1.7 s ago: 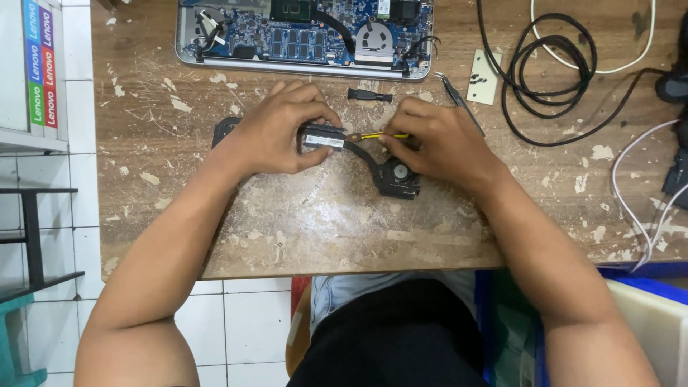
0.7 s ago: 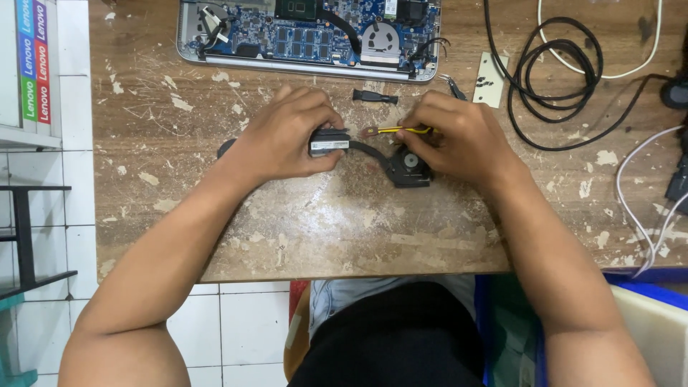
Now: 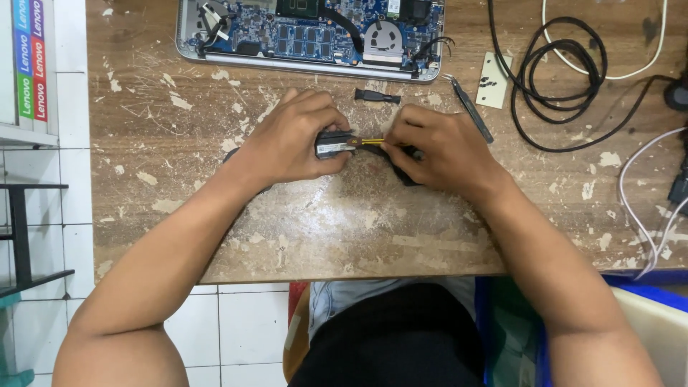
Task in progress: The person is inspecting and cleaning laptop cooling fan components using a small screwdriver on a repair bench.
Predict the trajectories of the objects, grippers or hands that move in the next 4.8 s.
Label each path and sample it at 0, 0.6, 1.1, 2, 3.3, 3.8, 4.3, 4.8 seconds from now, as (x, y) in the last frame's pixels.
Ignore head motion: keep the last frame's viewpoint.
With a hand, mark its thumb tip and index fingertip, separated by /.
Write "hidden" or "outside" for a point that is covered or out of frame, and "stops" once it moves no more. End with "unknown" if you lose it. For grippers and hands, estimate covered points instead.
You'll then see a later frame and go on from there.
small yellow-handled brush: (378, 142) (404, 141) (406, 152) (413, 161) (396, 145) (422, 167) (422, 158) (430, 146)
right hand: (385, 144)/(393, 150) (410, 145)/(416, 149) (409, 157)/(417, 158) (423, 162)/(421, 164) (409, 155)/(402, 151) (434, 171)/(429, 171) (432, 164)/(435, 163) (434, 152)/(445, 153)

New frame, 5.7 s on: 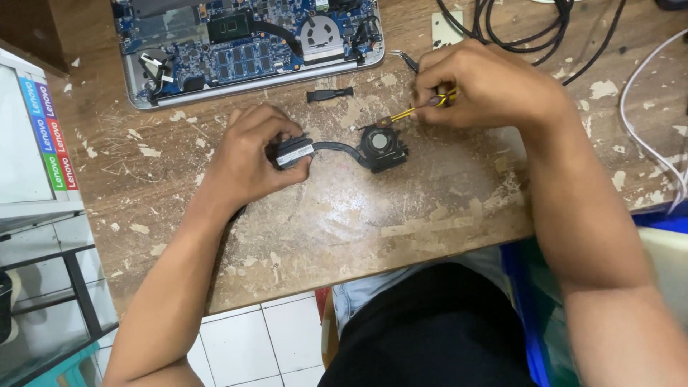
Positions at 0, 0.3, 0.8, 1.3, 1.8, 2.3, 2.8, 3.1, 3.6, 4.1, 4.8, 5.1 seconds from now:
black dual-fan heatsink assembly: (294, 152) (293, 153) (294, 152) (293, 153) (293, 152) (277, 140) (269, 139) (272, 140) (281, 139) (281, 137) stops
small yellow-handled brush: (411, 111) (424, 131) (411, 143) (403, 152) (380, 161) (386, 123) (393, 116) (396, 121) (401, 126) (401, 131) (365, 145) (391, 116)
left hand: (311, 164)/(304, 135) (310, 164)/(305, 136) (309, 163)/(303, 136) (309, 164)/(303, 136) (309, 164)/(305, 135) (294, 150)/(285, 122) (286, 153)/(275, 122) (303, 158)/(291, 112) (357, 174)/(348, 109) (345, 155)/(352, 116) (320, 140)/(348, 114) (318, 136)/(344, 108)
right hand: (422, 110)/(427, 113) (433, 141)/(442, 140) (424, 149)/(429, 147) (414, 155)/(416, 156) (393, 162)/(395, 163) (386, 130)/(400, 125) (393, 124)/(412, 113) (393, 129)/(410, 118) (406, 122)/(414, 124) (415, 131)/(409, 134) (373, 148)/(380, 146) (395, 120)/(409, 113)

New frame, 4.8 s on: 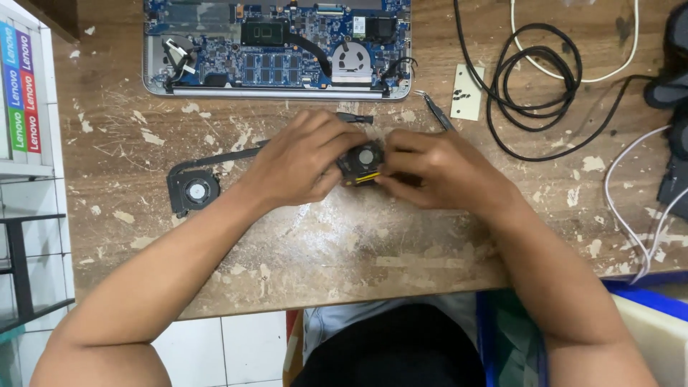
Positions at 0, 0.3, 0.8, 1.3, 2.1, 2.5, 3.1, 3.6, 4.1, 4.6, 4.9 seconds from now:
small yellow-handled brush: (376, 175) (405, 152) (374, 155) (401, 158) (380, 156) (402, 144) (397, 153) (404, 141) (394, 155) (401, 140) (404, 142)
left hand: (332, 161)/(364, 141) (331, 158)/(362, 136) (330, 159)/(362, 123) (333, 159)/(360, 136) (339, 162)/(356, 147) (341, 162)/(359, 141) (341, 162)/(359, 140) (345, 164)/(360, 140) (342, 160)/(358, 144) (354, 173)/(365, 136) (360, 193)/(364, 137)
right hand: (383, 179)/(390, 179) (408, 157)/(423, 153) (375, 158)/(388, 161) (407, 162)/(416, 161) (377, 162)/(388, 165) (403, 148)/(414, 151) (395, 159)/(413, 155) (404, 146)/(418, 146) (398, 160)/(405, 159) (408, 149)/(409, 145) (410, 146)/(409, 148)

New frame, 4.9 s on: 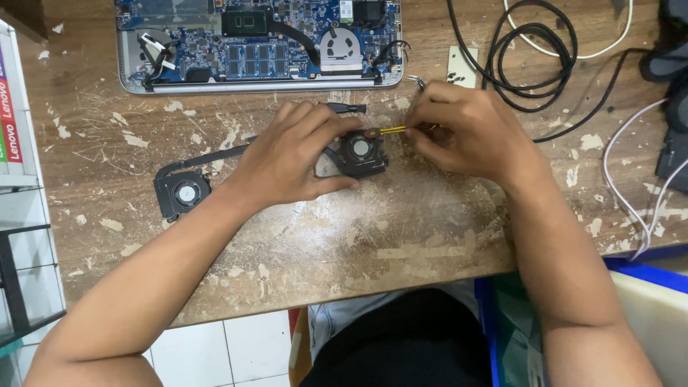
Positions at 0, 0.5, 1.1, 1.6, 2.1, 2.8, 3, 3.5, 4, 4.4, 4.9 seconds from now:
black dual-fan heatsink assembly: (287, 141) (289, 141) (291, 142) (291, 142) (290, 141) (291, 142) (291, 141) (272, 145) (290, 152) (308, 158) (306, 160)
small yellow-handled brush: (400, 129) (377, 136) (388, 156) (406, 136) (385, 140) (395, 158) (402, 150) (396, 149) (389, 149) (386, 155) (354, 152)
left hand: (358, 185)/(359, 126) (356, 184)/(361, 123) (355, 182)/(356, 135) (354, 181)/(355, 136) (354, 181)/(355, 132) (355, 182)/(357, 130) (356, 194)/(351, 133) (283, 174)/(273, 124) (293, 170)/(280, 141) (308, 171)/(301, 143) (311, 173)/(305, 145)
right hand: (407, 133)/(406, 135) (390, 145)/(386, 144) (403, 162)/(391, 158) (409, 145)/(412, 142) (390, 143)/(397, 147) (396, 164)/(400, 161) (396, 159)/(401, 155) (401, 157)/(407, 153) (387, 159)/(387, 156) (390, 161)/(390, 162) (363, 158)/(371, 161)

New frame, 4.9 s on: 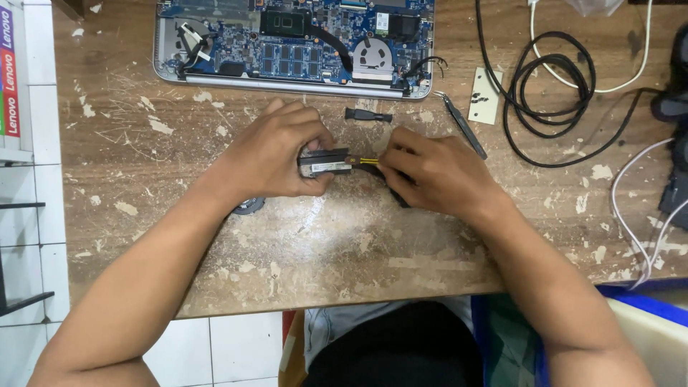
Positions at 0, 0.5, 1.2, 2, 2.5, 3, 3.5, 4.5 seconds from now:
black dual-fan heatsink assembly: (327, 164) (328, 164) (327, 163) (327, 163) (326, 165) (327, 168) (326, 161) (352, 153)
small yellow-handled brush: (375, 161) (401, 170) (377, 167) (418, 158) (413, 178) (435, 190) (468, 118) (420, 159)
left hand: (331, 178)/(328, 150) (329, 175)/(328, 149) (328, 176)/(327, 150) (330, 176)/(327, 150) (330, 176)/(328, 150) (332, 183)/(326, 154) (325, 175)/(330, 143) (364, 165)/(346, 151)
right hand: (384, 168)/(391, 172) (413, 175)/(413, 181) (385, 173)/(391, 175) (425, 160)/(431, 163) (421, 183)/(424, 187) (435, 194)/(432, 199) (443, 118)/(463, 123) (388, 185)/(407, 171)

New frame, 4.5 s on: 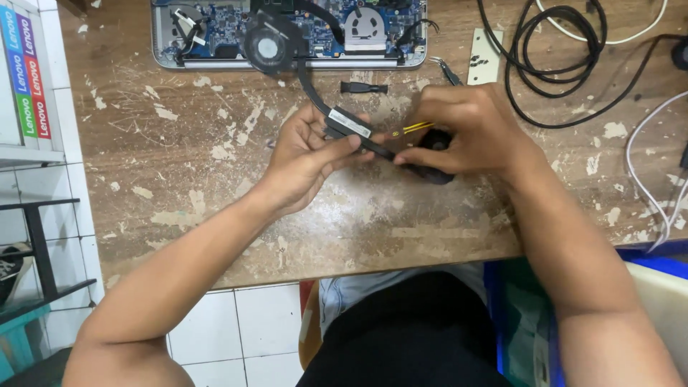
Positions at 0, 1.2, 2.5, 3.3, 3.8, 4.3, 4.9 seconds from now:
black dual-fan heatsink assembly: (349, 125) (355, 153) (357, 154) (354, 155) (357, 150) (355, 142) (353, 143)
small yellow-handled brush: (419, 126) (414, 140) (361, 143) (359, 144) (402, 140) (403, 144) (364, 149)
left hand: (361, 135)/(343, 123) (344, 167)/(336, 129) (342, 176)/(341, 142) (344, 177)/(345, 141) (334, 156)/(342, 139) (332, 146)/(334, 137) (331, 143)/(336, 134)
right hand: (388, 155)/(407, 140) (398, 158)/(405, 144) (368, 143)/(375, 144) (369, 145)/(371, 144) (415, 148)/(402, 142) (425, 144)/(413, 147) (384, 152)/(382, 156)

